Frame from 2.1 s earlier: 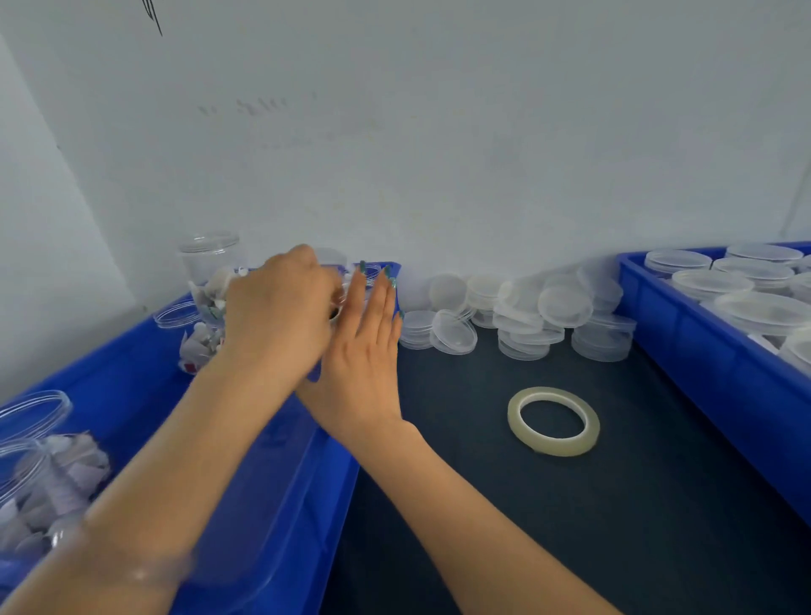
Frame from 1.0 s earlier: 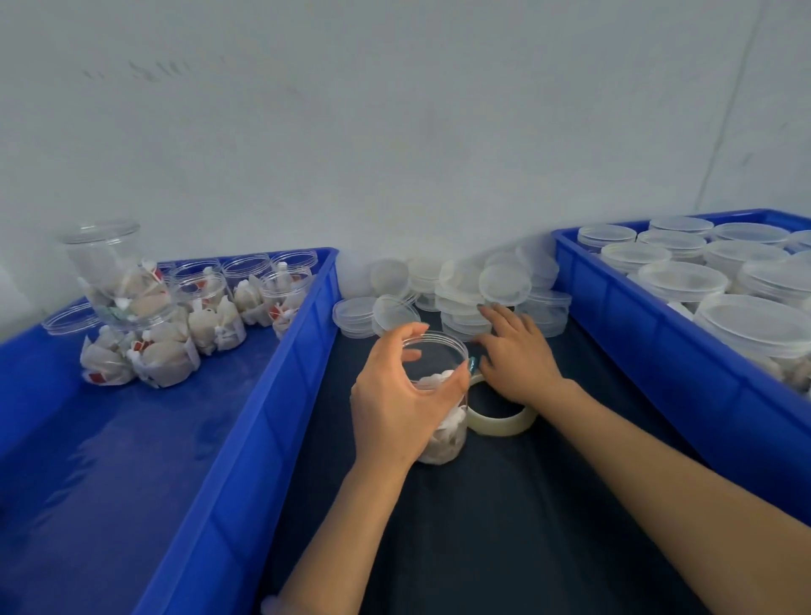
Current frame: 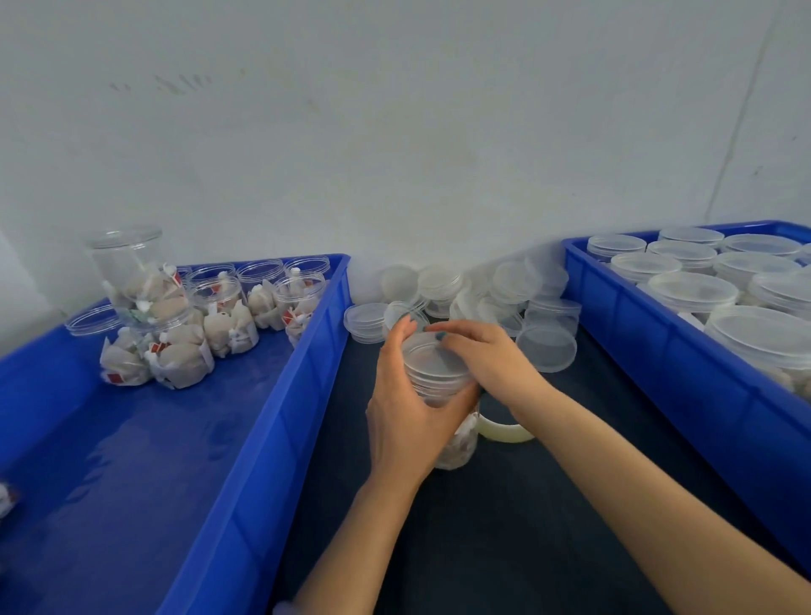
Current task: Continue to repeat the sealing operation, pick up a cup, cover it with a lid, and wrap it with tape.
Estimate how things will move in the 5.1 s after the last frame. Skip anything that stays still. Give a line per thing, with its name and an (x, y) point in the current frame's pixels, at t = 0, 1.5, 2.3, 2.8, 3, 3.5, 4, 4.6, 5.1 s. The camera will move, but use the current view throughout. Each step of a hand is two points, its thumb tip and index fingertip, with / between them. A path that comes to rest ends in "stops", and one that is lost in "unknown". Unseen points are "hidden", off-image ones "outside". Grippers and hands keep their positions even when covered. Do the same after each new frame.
clear plastic cup with tea bags: (449, 418) (486, 388) (485, 387) (475, 395) (474, 398) (481, 426) (462, 430) (459, 428) (495, 412)
translucent round lid: (437, 355) (447, 361) (450, 360) (432, 369) (433, 364) (437, 362) (426, 366) (441, 376) (486, 357)
roll of clear tape: (506, 418) (506, 418) (506, 418) (506, 418) (506, 418) (506, 418) (506, 418) (512, 407) (527, 340)
left hand: (488, 383)/(414, 312) (458, 367)/(435, 315) (449, 357)/(433, 320) (451, 363)/(432, 328) (455, 366)/(435, 320) (431, 369)/(433, 317) (439, 361)/(438, 335) (472, 388)/(443, 351) (522, 369)/(487, 316)
right hand: (439, 334)/(419, 326) (463, 419)/(485, 334) (456, 425)/(482, 336) (461, 420)/(467, 344) (446, 436)/(465, 341) (490, 424)/(437, 405) (462, 428)/(428, 398) (513, 446)/(509, 418) (538, 359)/(527, 347)

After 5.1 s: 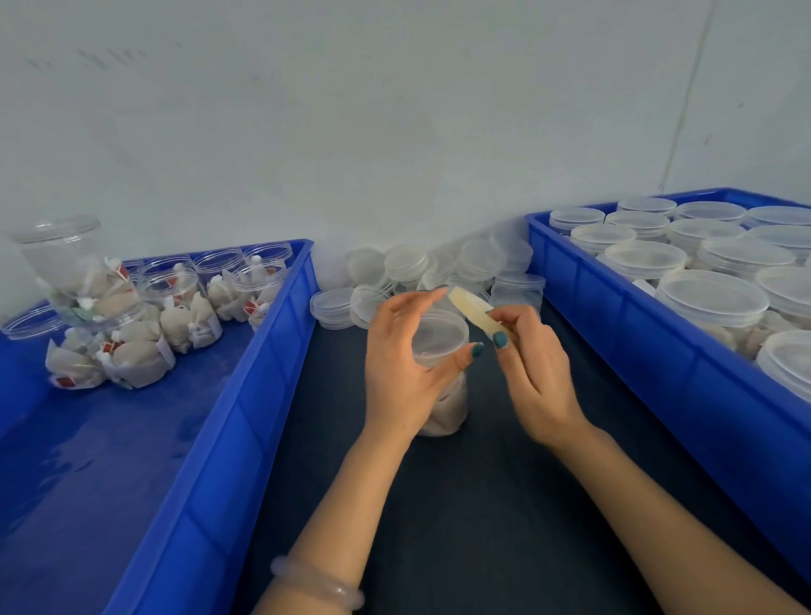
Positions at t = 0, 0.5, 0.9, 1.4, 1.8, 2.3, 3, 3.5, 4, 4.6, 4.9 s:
clear plastic cup with tea bags: (442, 387) (452, 390) (452, 390) (452, 390) (452, 390) (452, 390) (452, 390) (439, 380) (449, 396) (469, 395) (476, 396)
translucent round lid: (437, 334) (432, 331) (432, 331) (432, 331) (432, 331) (432, 331) (432, 331) (431, 335) (450, 334) (467, 339) (472, 338)
roll of clear tape: (482, 314) (485, 306) (480, 308) (477, 308) (515, 309) (525, 313) (518, 315) (516, 314) (515, 314) (517, 306) (508, 311)
left hand: (481, 344)/(445, 293) (441, 324)/(435, 318) (446, 341)/(443, 337) (438, 333)/(420, 337) (419, 347)/(400, 357) (383, 378)/(367, 391) (389, 368)/(381, 360) (406, 361)/(399, 327) (509, 347)/(439, 292) (482, 380)/(464, 294) (500, 356)/(461, 285)
right hand: (497, 334)/(487, 322) (480, 347)/(474, 319) (480, 343)/(473, 320) (474, 349)/(465, 324) (501, 340)/(524, 328) (507, 327)/(539, 337) (500, 328)/(526, 334) (501, 328)/(522, 333) (507, 328)/(521, 337) (496, 328)/(518, 336) (495, 338)/(507, 341)

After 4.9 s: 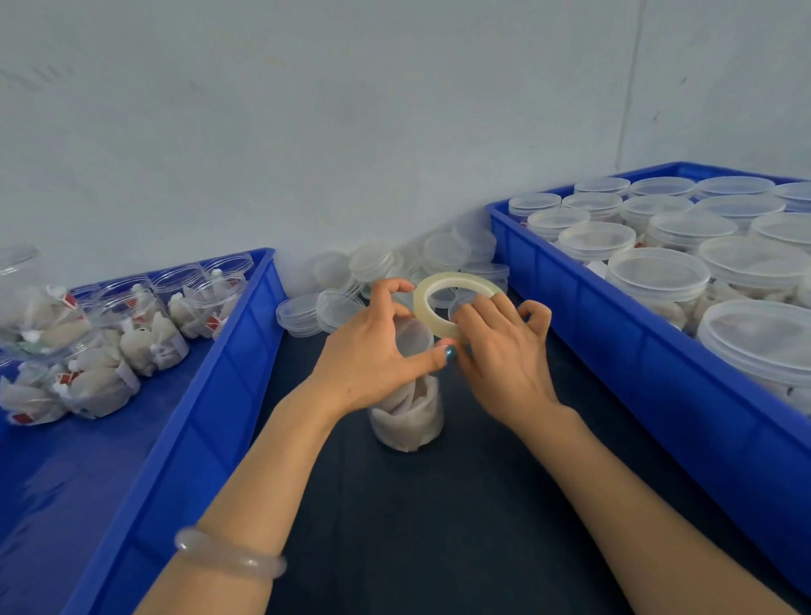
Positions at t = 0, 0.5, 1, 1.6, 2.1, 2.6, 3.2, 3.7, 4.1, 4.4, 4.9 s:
clear plastic cup with tea bags: (407, 399) (400, 394) (404, 394) (406, 396) (401, 402) (401, 401) (405, 397) (402, 398) (402, 402) (399, 405) (383, 404)
translucent round lid: (409, 340) (396, 339) (396, 343) (403, 338) (396, 349) (392, 346) (402, 345) (393, 340) (402, 345) (402, 346) (390, 343)
roll of clear tape: (459, 306) (468, 315) (466, 316) (460, 319) (460, 315) (463, 313) (457, 318) (450, 316) (452, 312) (452, 313) (446, 295)
left hand: (454, 352)/(413, 284) (424, 363)/(392, 311) (406, 384)/(411, 302) (441, 352)/(416, 311) (421, 381)/(418, 302) (420, 367)/(409, 307) (432, 381)/(420, 318) (422, 358)/(394, 306) (447, 364)/(404, 325) (434, 355)/(408, 325) (426, 349)/(401, 322)
right hand: (451, 333)/(465, 335) (452, 334)/(480, 345) (436, 336)/(478, 343) (454, 335)/(467, 344) (432, 341)/(464, 335) (450, 336)/(481, 343) (440, 339)/(467, 341) (441, 333)/(462, 340) (450, 336)/(453, 341) (459, 343)/(452, 348) (449, 333)/(443, 330)

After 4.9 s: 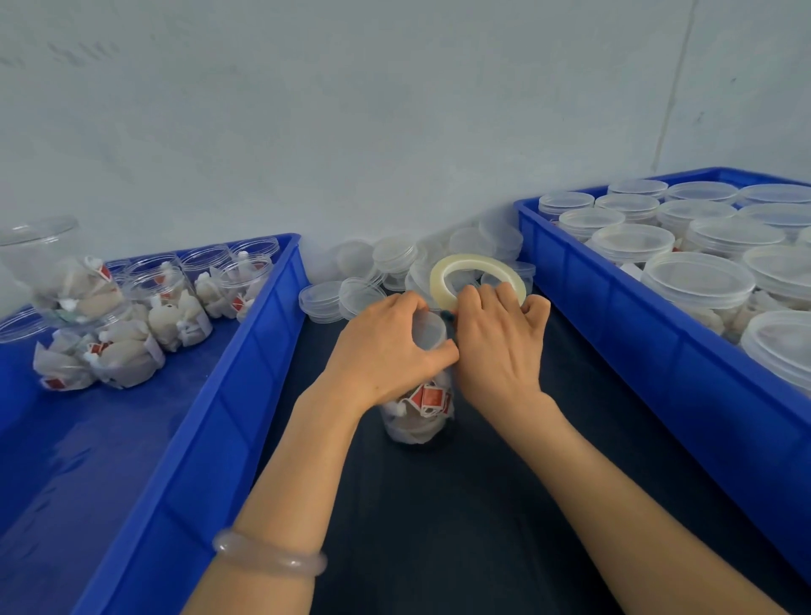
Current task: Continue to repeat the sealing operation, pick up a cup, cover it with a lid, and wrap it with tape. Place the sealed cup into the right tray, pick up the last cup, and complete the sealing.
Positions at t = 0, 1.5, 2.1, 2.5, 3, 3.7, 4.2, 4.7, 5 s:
clear plastic cup with tea bags: (418, 391) (417, 404) (621, 261) (726, 251) (700, 226) (642, 225) (649, 255) hidden hidden
translucent round lid: (424, 331) (415, 356) (690, 195) (787, 178) (802, 176) (682, 163) (671, 212) hidden hidden
roll of clear tape: (478, 288) (469, 361) stops
left hand: (453, 341)/(428, 313) (376, 330)/(422, 338) (399, 376)/(414, 373) (406, 380)/(420, 378) (406, 384)/(418, 379) (411, 387)/(423, 383) (415, 390)/(428, 385) (422, 391)/(422, 378) (372, 375)/(369, 353)
right hand: (476, 328)/(470, 323) (398, 403)/(437, 307) (633, 199)/(732, 169) outside (759, 159)/outside (618, 183)/(660, 157) (603, 250)/(633, 237) (437, 344)/(422, 322) (385, 379)/(372, 345)

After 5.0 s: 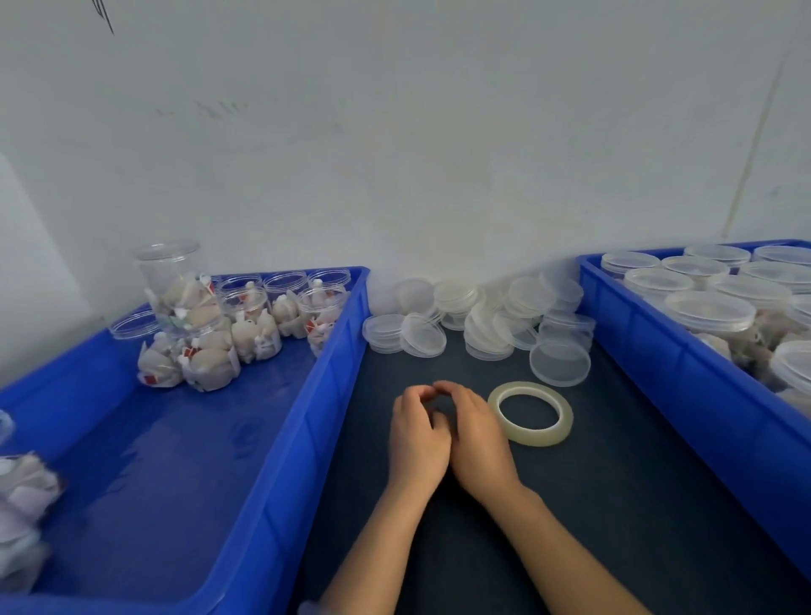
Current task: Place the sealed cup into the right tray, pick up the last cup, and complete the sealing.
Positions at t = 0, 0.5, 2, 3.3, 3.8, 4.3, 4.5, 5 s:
clear plastic cup with tea bags: (324, 321) (321, 320) (466, 359) (484, 420) (483, 426) (486, 424) (486, 429) (485, 435)
translucent round lid: (559, 361) (559, 361) (559, 361) (508, 335) (468, 357) (486, 374) (483, 379) (478, 377)
left hand: (434, 409)/(432, 388) (362, 297)/(345, 280) (493, 351)/(462, 358) (514, 405)/(441, 330) (506, 390)/(458, 337) (512, 402)/(491, 364) (521, 403)/(499, 361) (512, 390)/(472, 349)
right hand: (447, 415)/(436, 381) (407, 367)/(407, 332) (440, 390)/(486, 337) (551, 325)/(530, 316) (498, 354)/(474, 337) (484, 472)/(477, 391) (477, 465)/(477, 397) (467, 464)/(474, 391)

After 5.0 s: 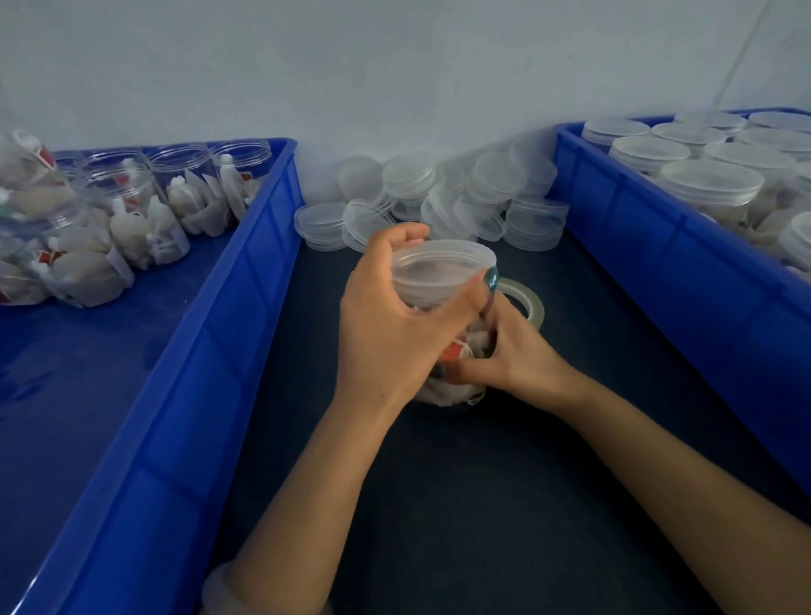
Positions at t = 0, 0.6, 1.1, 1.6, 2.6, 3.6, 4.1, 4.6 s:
roll of clear tape: (514, 307) (514, 307) (514, 307) (514, 307) (487, 297) (488, 264) (516, 237) (521, 233)
clear plastic cup with tea bags: (450, 340) (447, 306) (438, 342) (424, 353) hidden (436, 335) stops
translucent round lid: (442, 268) (416, 263) (397, 264) (400, 274) (434, 272) stops
left hand: (490, 281)/(434, 231) (444, 240)/(410, 220) (402, 242)/(414, 233) (430, 268)/(425, 245) (459, 274)/(451, 239) (436, 253)/(432, 233) (466, 262)/(457, 251) (465, 250)/(436, 273)
right hand: (428, 374)/(434, 289) (416, 353)/(444, 247) (449, 333)/(406, 339) (422, 370)/(408, 321) (491, 268)/(488, 298) (483, 295)/(468, 275) (500, 274)/(497, 258) (492, 275)/(501, 259)

